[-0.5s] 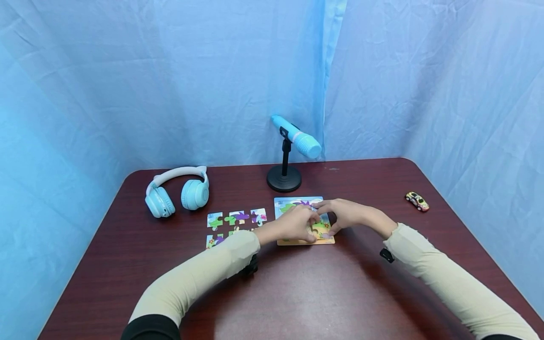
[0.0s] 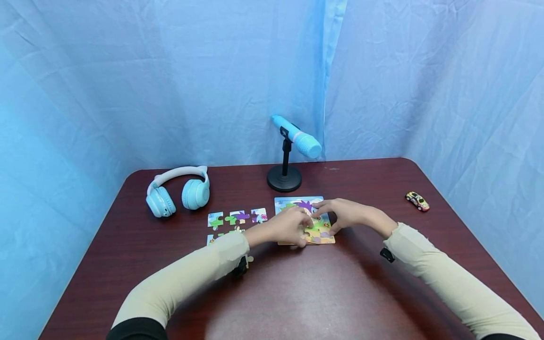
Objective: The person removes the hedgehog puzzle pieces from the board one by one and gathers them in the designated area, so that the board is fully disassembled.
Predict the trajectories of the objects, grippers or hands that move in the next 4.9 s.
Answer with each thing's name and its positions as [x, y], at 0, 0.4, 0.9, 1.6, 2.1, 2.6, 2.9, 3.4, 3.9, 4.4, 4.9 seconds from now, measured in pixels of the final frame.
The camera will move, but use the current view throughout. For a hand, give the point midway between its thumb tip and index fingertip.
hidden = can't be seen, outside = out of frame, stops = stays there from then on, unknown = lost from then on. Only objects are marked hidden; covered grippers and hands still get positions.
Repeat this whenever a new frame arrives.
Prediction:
yellow-green corner puzzle piece: [317, 233] [301, 240] [285, 243] [267, 249] [264, 252] [264, 256] stops
left hand: [313, 234] [302, 238] [286, 241] [267, 249] [261, 255] [261, 258] stops

